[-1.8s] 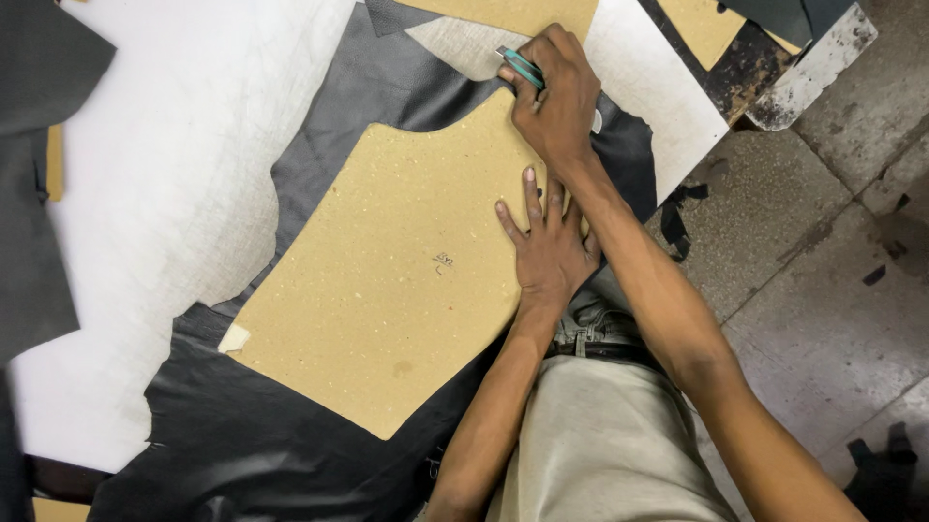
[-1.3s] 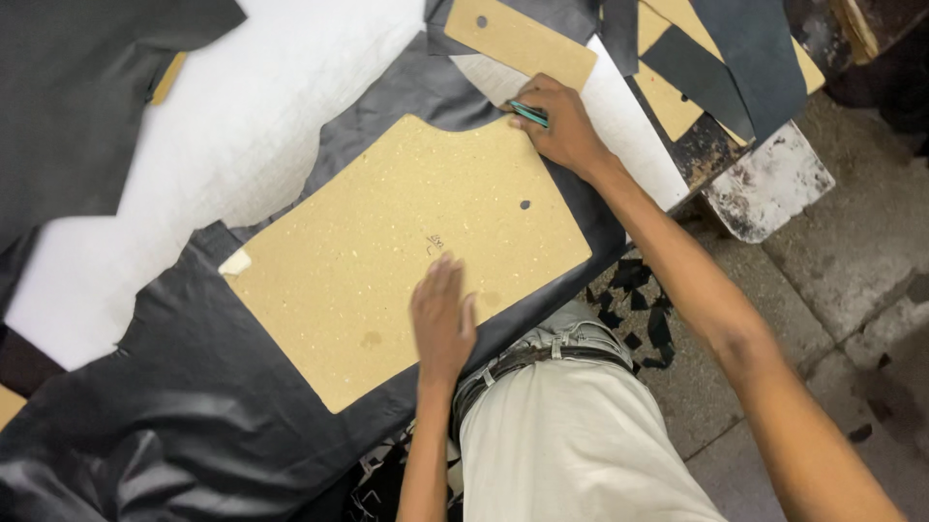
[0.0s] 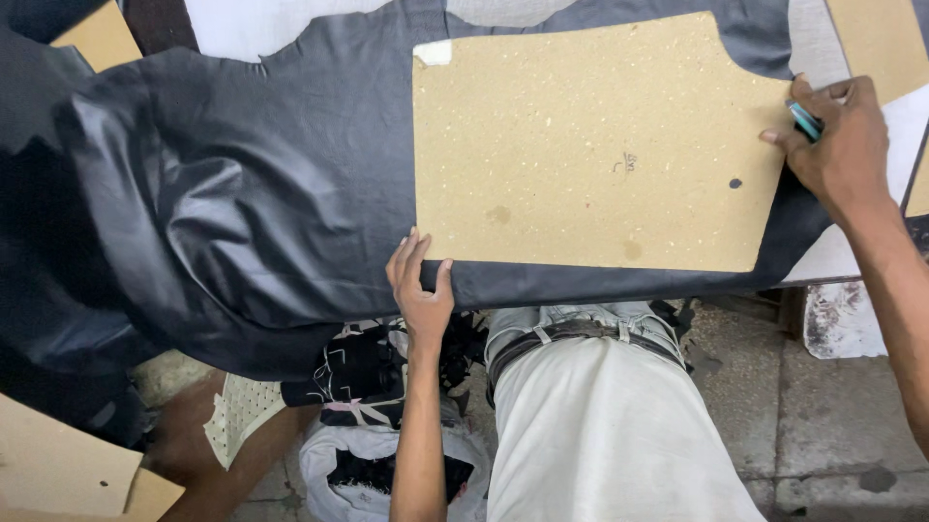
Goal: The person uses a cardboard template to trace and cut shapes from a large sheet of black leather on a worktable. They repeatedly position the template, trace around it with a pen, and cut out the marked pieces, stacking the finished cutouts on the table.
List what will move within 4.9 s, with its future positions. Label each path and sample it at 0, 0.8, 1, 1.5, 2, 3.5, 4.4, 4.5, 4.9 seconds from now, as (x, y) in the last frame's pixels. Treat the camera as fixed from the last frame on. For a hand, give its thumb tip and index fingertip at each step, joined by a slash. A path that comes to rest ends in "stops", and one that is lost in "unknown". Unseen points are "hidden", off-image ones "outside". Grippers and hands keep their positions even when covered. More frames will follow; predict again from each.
large tan cardboard template: (595, 148) (690, 192) (673, 202) (603, 183) (623, 175) (579, 170) (560, 229) stops
teal cutting knife: (804, 120) (805, 132) (805, 136) (806, 143) (807, 147) (780, 331) (772, 274) stops
left hand: (448, 263)/(428, 238) (676, 350)/(684, 336) (652, 347)/(660, 329) (443, 269)/(439, 243) (496, 285)/(491, 277) (469, 194)/(429, 156) (448, 190)/(405, 153) (447, 188)/(404, 152) (454, 187)/(418, 150)
right hand: (769, 140)/(805, 96) (736, 179)/(775, 130) (729, 176)/(765, 137) (731, 169)/(763, 122) (740, 173)/(783, 126) (731, 298)/(751, 271) (721, 258)/(738, 262) (718, 259)/(736, 266) (715, 255)/(729, 252)

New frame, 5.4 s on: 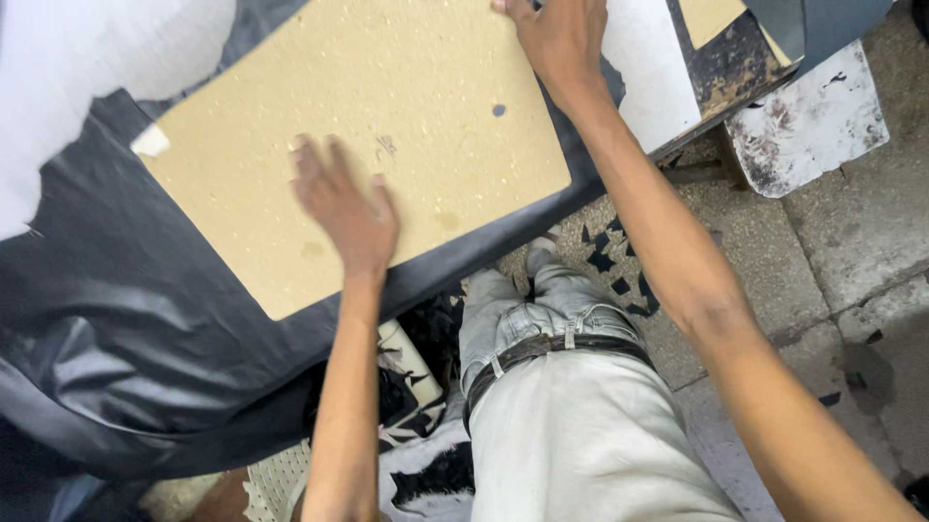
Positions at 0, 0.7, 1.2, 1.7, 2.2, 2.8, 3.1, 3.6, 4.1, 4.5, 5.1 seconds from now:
large tan cardboard template: (356, 152) (363, 155) (363, 166) (369, 164) (362, 157) (355, 153) (358, 152) (359, 153) (368, 151) (363, 125) (334, 143)
teal cutting knife: (583, 99) outside outside outside outside (591, 197) (575, 206) (573, 208) (617, 171) (385, 177) (266, 204)
left hand: (378, 178)/(323, 138) (530, 122)/(518, 57) (540, 140)/(532, 86) (547, 120)/(542, 57) (540, 104)/(535, 37) (508, 116)/(501, 48) (342, 220)/(256, 190) (341, 242)/(248, 201) (342, 227)/(255, 199) (342, 187)/(268, 177) (350, 185)/(291, 152)
right hand: outside outside outside outside outside (552, 202)/(557, 151) (548, 204)/(551, 160) (550, 202)/(550, 159) (603, 199)/(634, 205) (420, 168)/(370, 162) (315, 258)/(310, 274)

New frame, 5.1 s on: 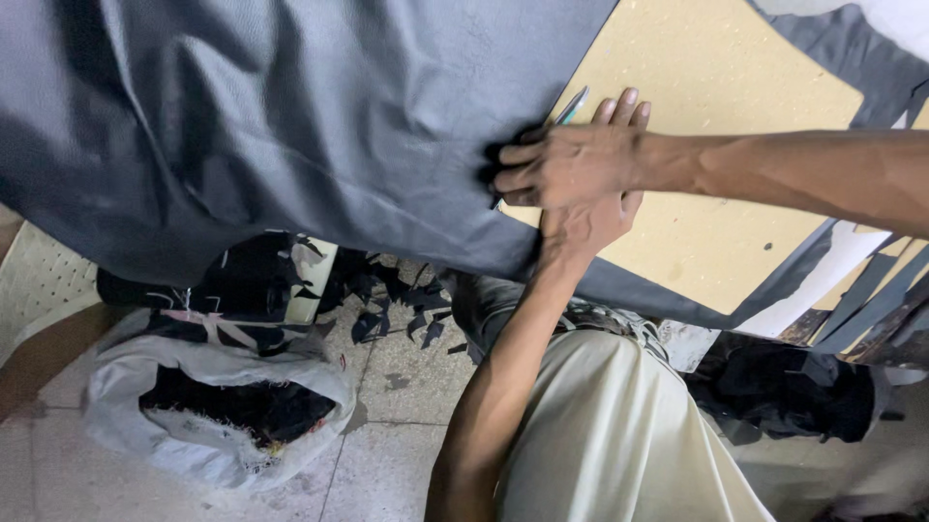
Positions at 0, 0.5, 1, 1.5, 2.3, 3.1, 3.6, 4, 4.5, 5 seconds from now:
large tan cardboard template: (697, 160) (693, 126) (711, 113) (720, 128) (648, 179) (721, 163) (703, 180) (686, 168) (692, 178) (685, 167)
teal cutting knife: (572, 107) outside (673, 17) (735, 70) (808, 133) (790, 200) (780, 236) (783, 209) (652, 332) (658, 327)
left hand: (633, 178)/(642, 108) (642, 189)/(637, 131) (626, 206)/(617, 151) (615, 207)/(605, 154) (578, 190)/(561, 129) (719, 243)/(756, 146) (707, 251)/(754, 180) (670, 316)/(704, 249) (658, 329)/(700, 252) (654, 315)/(702, 239)
right hand: (543, 191)/(507, 188) (675, 25)/(644, 23) (690, 38)/(682, 3) (662, 49)/outside (826, 167)/(832, 129) (737, 212)/(766, 173) (780, 249)/(785, 225) (777, 221)/(787, 207) (645, 352)/(654, 338) (655, 341)/(663, 326)

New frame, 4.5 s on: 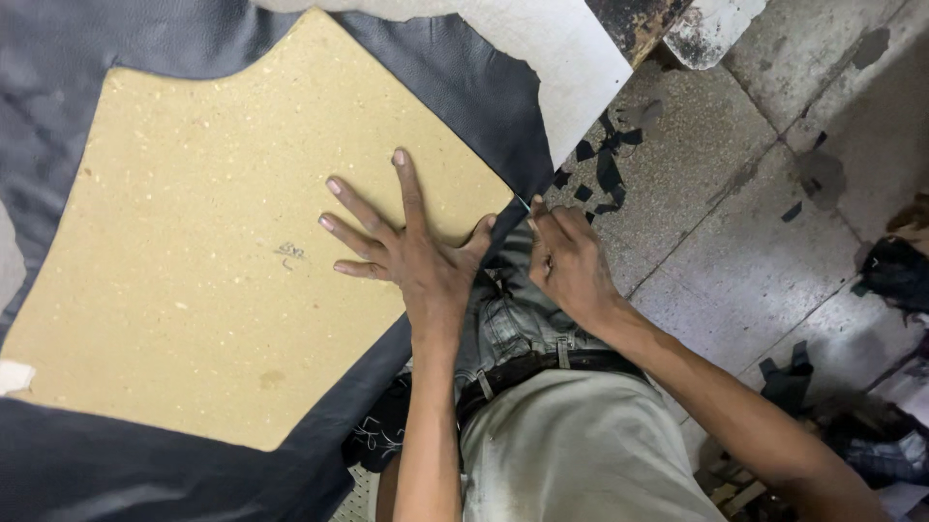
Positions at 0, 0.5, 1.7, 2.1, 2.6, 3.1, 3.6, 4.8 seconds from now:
large tan cardboard template: (254, 239) (241, 247) (237, 259) (243, 254) (243, 254) (243, 254) (283, 184) (257, 248)
teal cutting knife: (527, 207) (526, 195) (590, 45) (572, 116) (571, 114) (587, 172) (388, 326) (333, 367)
large black leather hide: (131, 471) (131, 471) (131, 471) (136, 502) (143, 494) (150, 508) stops
left hand: (505, 230)/(405, 160) (493, 216)/(392, 145) (469, 188)/(412, 141) (561, 187)/(558, 118) (566, 178)/(558, 116) (391, 303)/(368, 285) (301, 306)/(254, 327) (299, 303)/(281, 316)
right hand: (544, 234)/(538, 207) (541, 209)/(531, 182) (589, 65)/(580, 61) (585, 120)/(592, 133) (593, 123)/(587, 113) (605, 199)/(571, 190) (417, 316)/(396, 311) (380, 380)/(323, 371)

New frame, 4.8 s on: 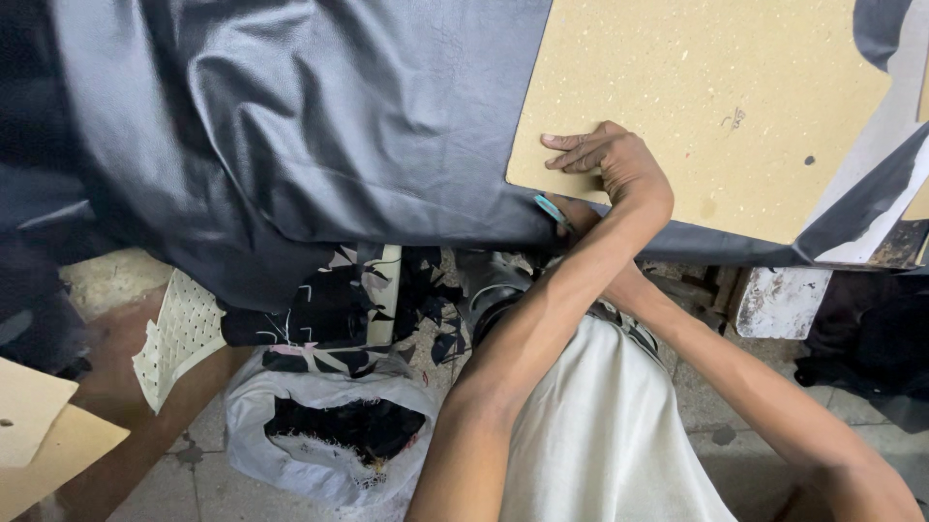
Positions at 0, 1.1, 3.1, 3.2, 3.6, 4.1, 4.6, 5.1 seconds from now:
large tan cardboard template: (697, 109) (653, 121) outside stops
teal cutting knife: (552, 210) hidden hidden hidden (768, 221) (787, 195) (774, 209) (863, 44)
large black leather hide: (290, 123) (290, 123) (290, 123) (290, 123) (290, 123) (290, 123) (290, 123) (294, 63)
shiny black leather panel: hidden hidden hidden hidden (684, 115) (704, 107) (662, 133) (676, 133)
left hand: (576, 158)/(568, 147) (562, 159)/(541, 145) (221, 259)/(205, 251) (327, 192)/(323, 182) (516, 132)/(489, 118) (541, 68)/(524, 77) (481, 119)/(471, 125) (655, 92)/(654, 40)
right hand: (554, 257)/(548, 204) (621, 256)/(610, 224) unknown

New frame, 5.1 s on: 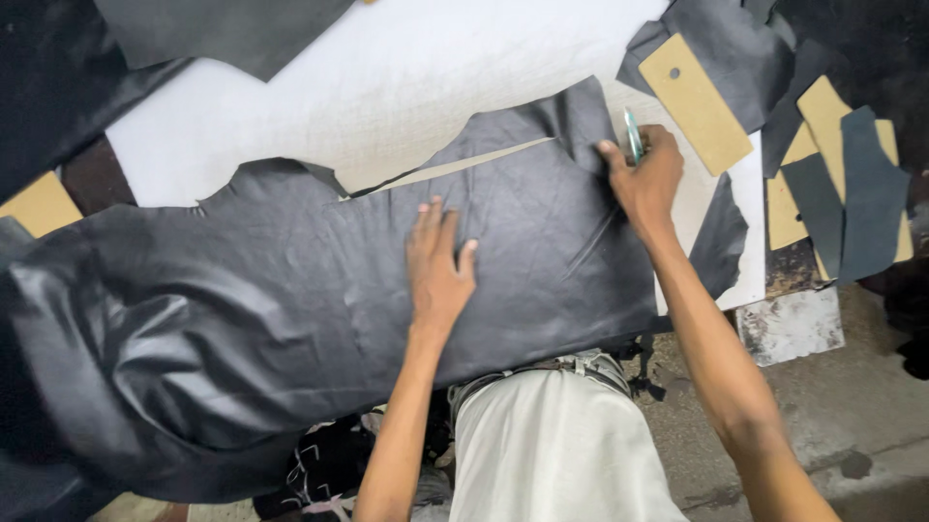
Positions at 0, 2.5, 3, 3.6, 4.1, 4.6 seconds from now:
teal cutting knife: (634, 138) (501, 287) (481, 349) (539, 375) (663, 223) (642, 222)
large black leather hide: (203, 326) (184, 338) stops
shiny black leather panel: (501, 268) outside outside outside outside (164, 505)
black leather panel with matte grey back: hidden (474, 304) (460, 292) (380, 420) (498, 288) (496, 258)
left hand: (473, 243)/(452, 209) outside (362, 400)/(346, 399) (287, 503)/(304, 485) (386, 306)/(369, 269) (408, 294)/(383, 259)
right hand: (602, 145)/(634, 145) (478, 288)/(481, 282) (465, 356)/(456, 329) (537, 376)/(509, 363) (623, 227)/(631, 235) (614, 228)/(640, 246)

